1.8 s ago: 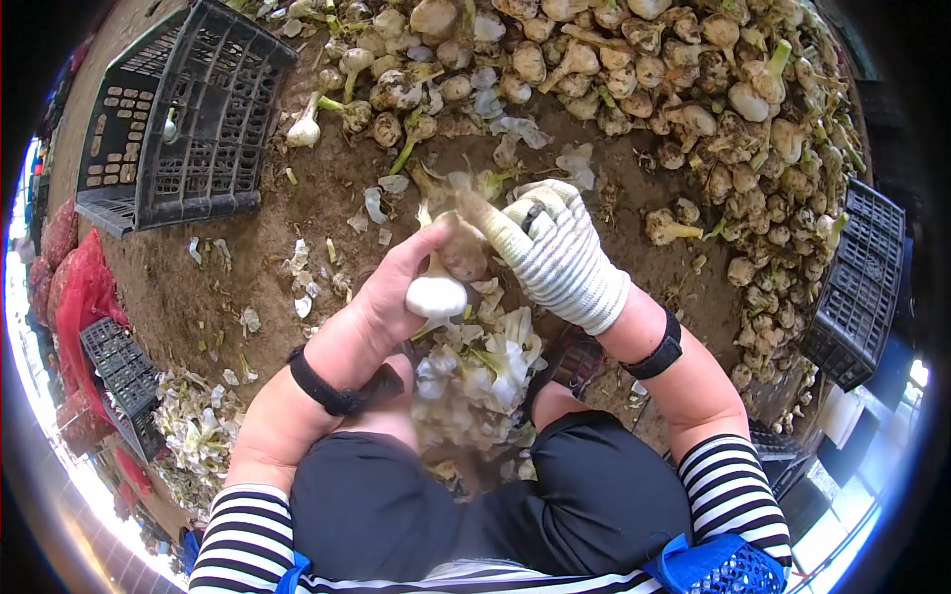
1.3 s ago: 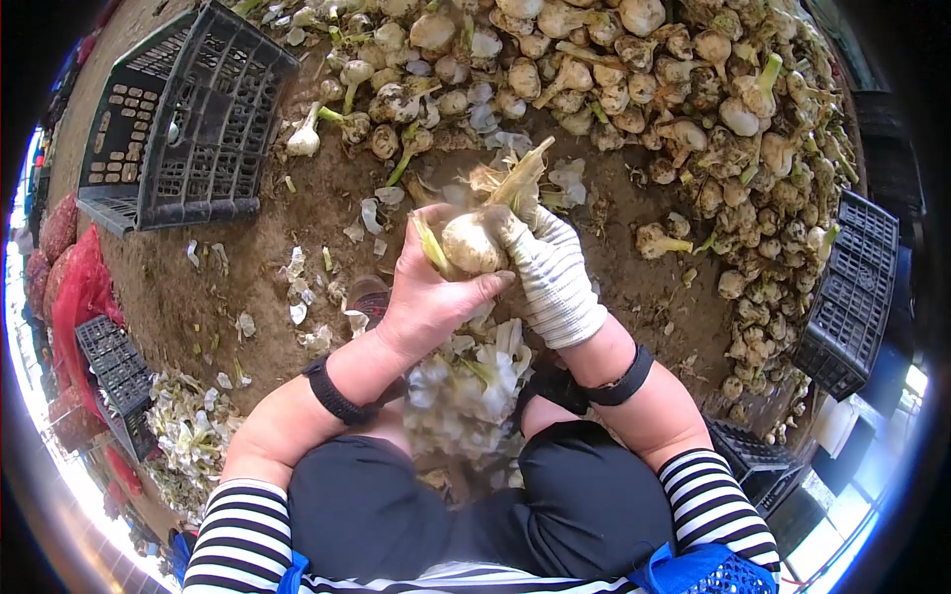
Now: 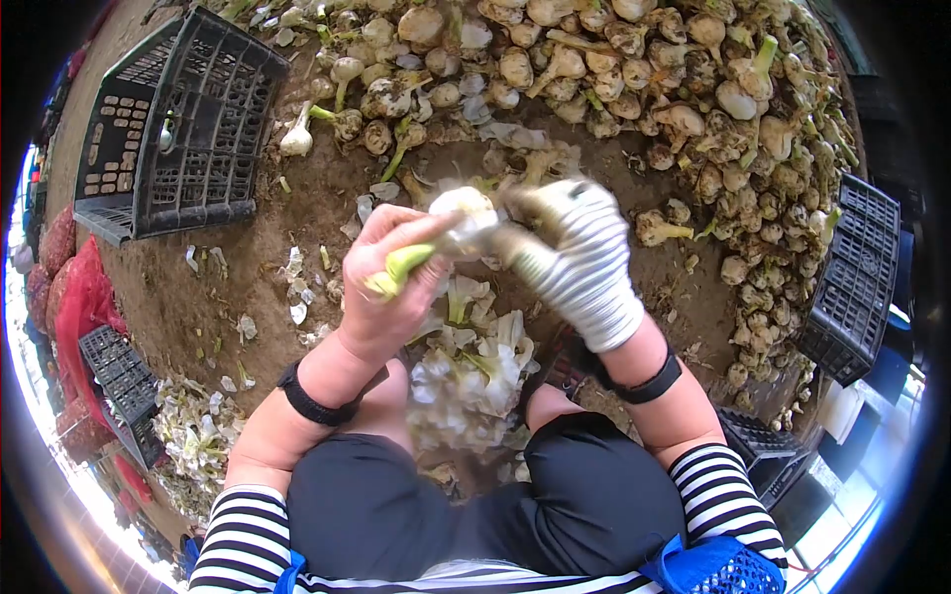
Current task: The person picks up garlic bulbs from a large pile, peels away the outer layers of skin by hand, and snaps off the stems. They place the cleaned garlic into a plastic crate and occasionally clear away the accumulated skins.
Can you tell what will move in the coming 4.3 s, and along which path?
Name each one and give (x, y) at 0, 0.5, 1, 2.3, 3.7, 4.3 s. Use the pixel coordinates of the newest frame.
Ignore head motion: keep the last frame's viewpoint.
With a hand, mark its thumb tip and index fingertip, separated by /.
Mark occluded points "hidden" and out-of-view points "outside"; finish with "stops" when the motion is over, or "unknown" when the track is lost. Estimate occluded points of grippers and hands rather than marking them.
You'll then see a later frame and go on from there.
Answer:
white garlic bulb with pale stem: (389, 282) (432, 345) (441, 347) (214, 186) (171, 135) (171, 135)
garlic bulb with green stem: (464, 218) (480, 240) (491, 242) (112, 107) hidden hidden
garlic bulb with yellowish stem: hidden hidden hidden (575, 161) (463, 260) (429, 267)
left hand: (454, 251)/(459, 219) (460, 291)/(487, 261) (467, 301)/(500, 271) (182, 158)/(207, 137) (483, 281)/(479, 232) (467, 261)/(446, 208)
right hand: (500, 223)/(520, 195) (537, 185)/(548, 189) (526, 200)/(538, 197) (566, 180)/(583, 153) (497, 259)/(470, 210) (483, 239)/(486, 231)

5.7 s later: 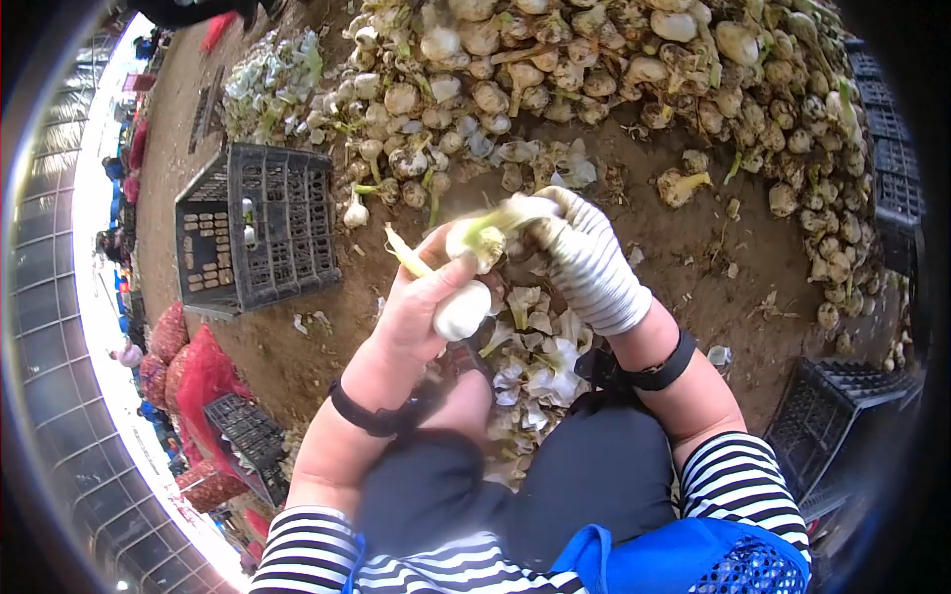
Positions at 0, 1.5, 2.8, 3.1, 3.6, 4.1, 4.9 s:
garlic bulb with yellowish stem: (461, 309) (447, 293) (439, 300) (432, 305) (452, 315) (428, 291) (450, 297)
small garlic bulb with thin green stem: (474, 242) (497, 254) (496, 264) (498, 271) (523, 301) (508, 249) (520, 279)
left hand: (476, 262)/(480, 221) (490, 284)/(482, 233) (493, 289)/(467, 227) (491, 294)/(466, 222) (511, 319)/(496, 247) (482, 275)/(480, 244) (483, 290)/(488, 266)
right hand: (525, 216)/(517, 214) (528, 252)/(536, 245) (523, 273)/(533, 260) (558, 209)/(550, 216) (516, 255)/(519, 253) (510, 274)/(509, 227) (523, 300)/(513, 253)

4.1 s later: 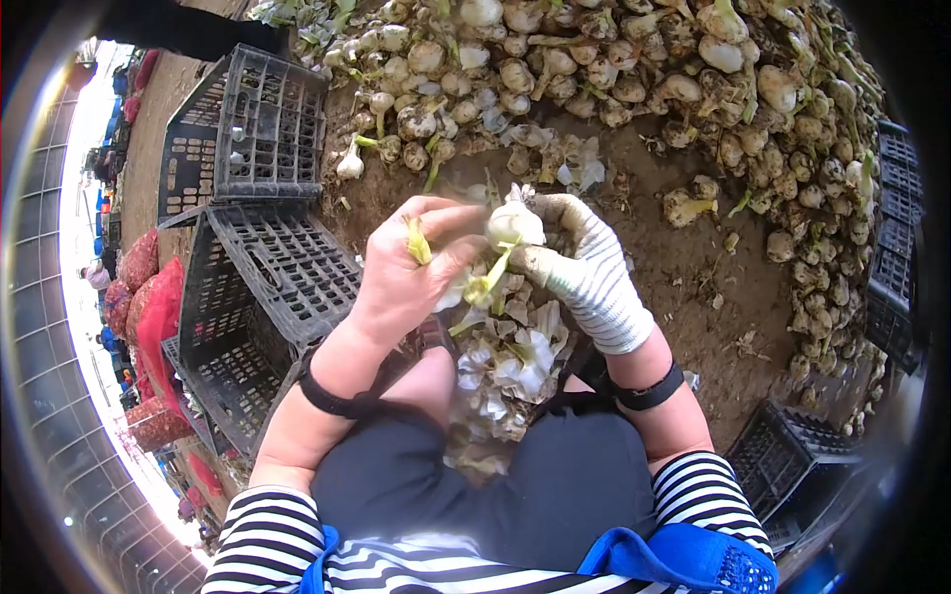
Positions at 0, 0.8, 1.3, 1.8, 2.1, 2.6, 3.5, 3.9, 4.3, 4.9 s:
garlic bulb with yellowish stem: (422, 252) (448, 262) (451, 238) (448, 309) (466, 324) (449, 290) (257, 339) stops
small garlic bulb with thin green stem: (514, 227) (520, 261) (526, 279) (491, 234) (498, 240) (444, 200) hidden hidden hidden hidden
round garlic bulb with slender stem: (519, 162) (519, 162) (519, 162) (519, 162) (519, 162) (519, 162) (465, 255) (470, 256) (460, 246) (477, 223)
left hand: (480, 248)/(485, 216) (479, 264)/(489, 240) (465, 238)/(471, 227) (457, 215)/(513, 211) (454, 216)/(512, 217) (434, 200)/(458, 187) (449, 257)/(436, 172) (487, 289)/(477, 219) (485, 280)/(465, 198) (458, 204)/(478, 202)
right hand: (512, 253)/(518, 205) (520, 283)/(517, 232) (527, 302)/(518, 243) (561, 205)/(556, 179) (525, 203)/(517, 193) (542, 208)/(539, 191) (478, 260)/(474, 238) (504, 227)/(508, 165) (516, 235)/(490, 179) (513, 224)/(492, 166)

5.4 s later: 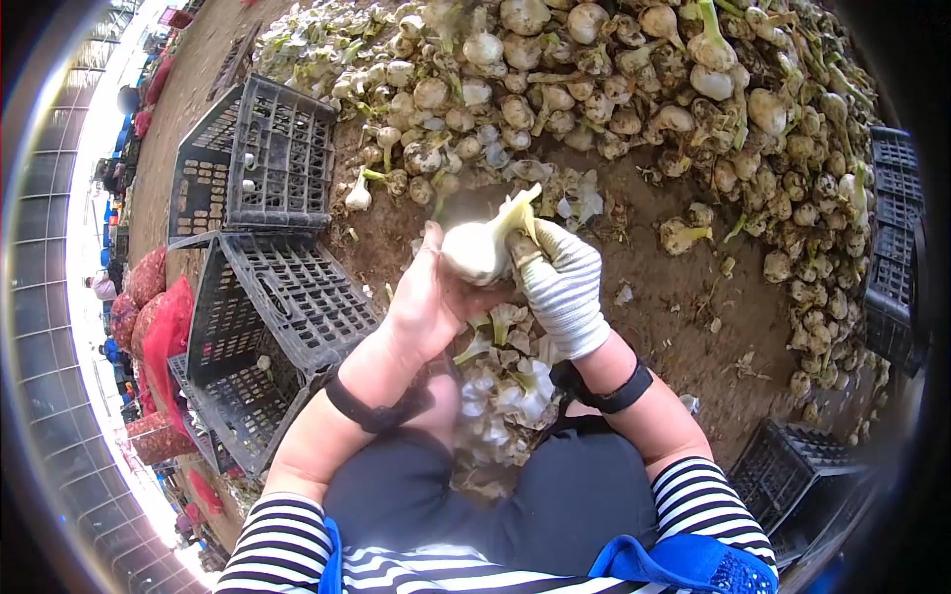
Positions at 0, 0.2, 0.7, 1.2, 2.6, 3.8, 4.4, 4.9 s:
round garlic bulb with slender stem: (474, 251) (473, 254) (482, 254) (449, 230) (196, 303) hidden hidden hidden
large garlic bulb with thick yellow stem: (676, 236) (676, 236) (676, 236) (676, 236) (676, 236) (480, 281) (480, 269) (484, 256)
left hand: (433, 229)/(479, 221) (483, 257)/(473, 217) (443, 254)/(447, 238) (411, 228)/(429, 226) (178, 291)/(166, 268) (505, 316)/(489, 243) (492, 264)/(495, 240) (462, 238)/(488, 225)
right hand: (517, 237)/(512, 219) (517, 253)/(513, 231) (550, 215)/(557, 199) (519, 238)/(526, 182) (703, 225)/(728, 225) (552, 242)/(552, 186) (532, 274)/(507, 230) (523, 231)/(503, 225)

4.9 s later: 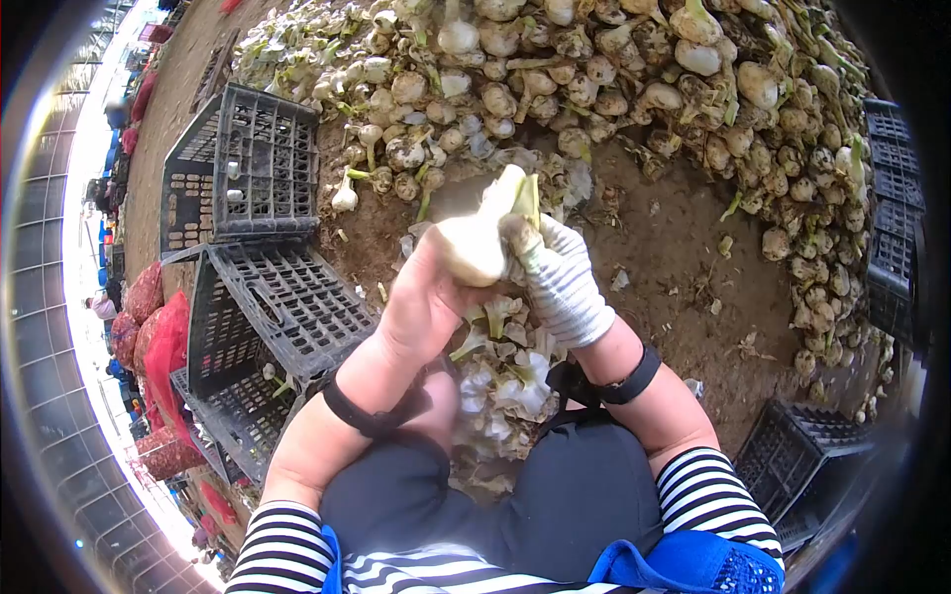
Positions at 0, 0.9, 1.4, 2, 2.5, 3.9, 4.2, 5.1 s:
large garlic bulb with thick yellow stem: (473, 249) (475, 277) (472, 271) (473, 271) (453, 263) (486, 255) (474, 255) (480, 278)
left hand: (441, 234)/(470, 218) (459, 252)/(469, 222) (460, 294)/(454, 221) (427, 249)/(482, 247) (407, 227)/(473, 240) (464, 295)/(477, 277) (448, 286)/(464, 273) (452, 308)/(474, 302)
right hand: (505, 223)/(486, 217) (498, 246)/(501, 217) (506, 252)/(489, 252) (498, 250)/(474, 231) (495, 267)/(477, 236) (527, 213)/(535, 212) (552, 228)/(561, 203) (519, 252)/(522, 252)

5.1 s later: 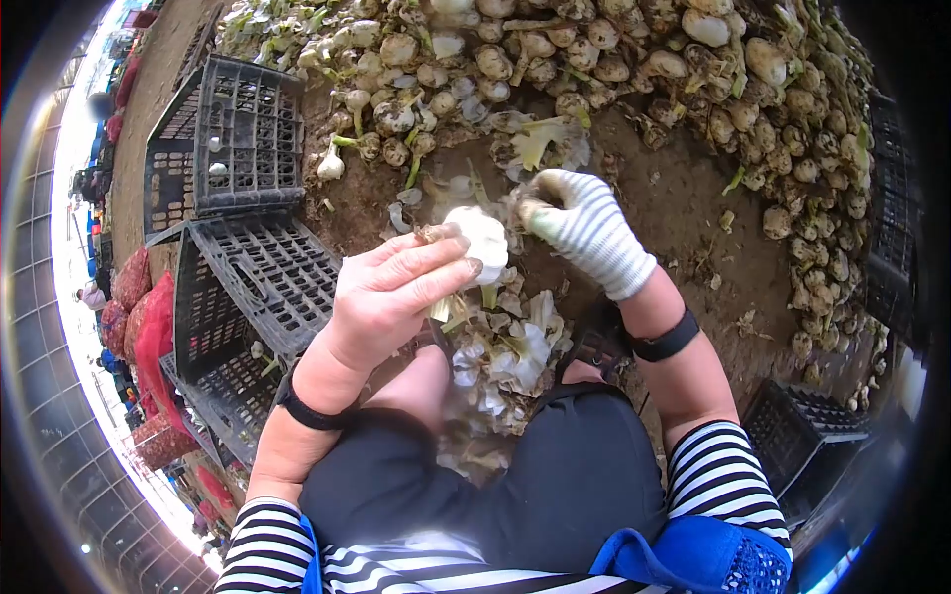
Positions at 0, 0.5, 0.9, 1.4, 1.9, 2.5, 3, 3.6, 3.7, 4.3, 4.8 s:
large garlic bulb with thick yellow stem: (474, 245) (494, 251) (454, 223) (415, 192) (451, 219) (431, 215) (432, 269) (226, 334) hidden hidden hidden
small dirty brown garlic bulb: (571, 107) (571, 107) (571, 107) (571, 107) (571, 107) (571, 107) (571, 107) (571, 107) (571, 107) (521, 128) (468, 244)
clump of loose garlic skins: (538, 144) (538, 144) (538, 144) (538, 144) (538, 144) (538, 144) (538, 144) (523, 158) (496, 177) (502, 305) (502, 305)
left hand: (446, 276)/(471, 269) (436, 266)/(454, 251) (416, 210)/(430, 195) (372, 198)/(380, 192) (405, 208)/(413, 205) (380, 208)/(389, 200) (408, 216)/(433, 215) (201, 331)/(162, 284) (237, 306)/(204, 251) (466, 229)/(440, 181) (487, 279)/(472, 204)
right hand: (518, 215)/(520, 216) (558, 193)/(568, 192) (506, 247)/(497, 246) (615, 172)/(599, 149) (493, 244)/(487, 257) (466, 259)/(483, 201) (445, 321)/(457, 302) (517, 151)/(515, 115) (503, 197)/(501, 154) (537, 138)/(529, 117) (489, 216)/(477, 158)

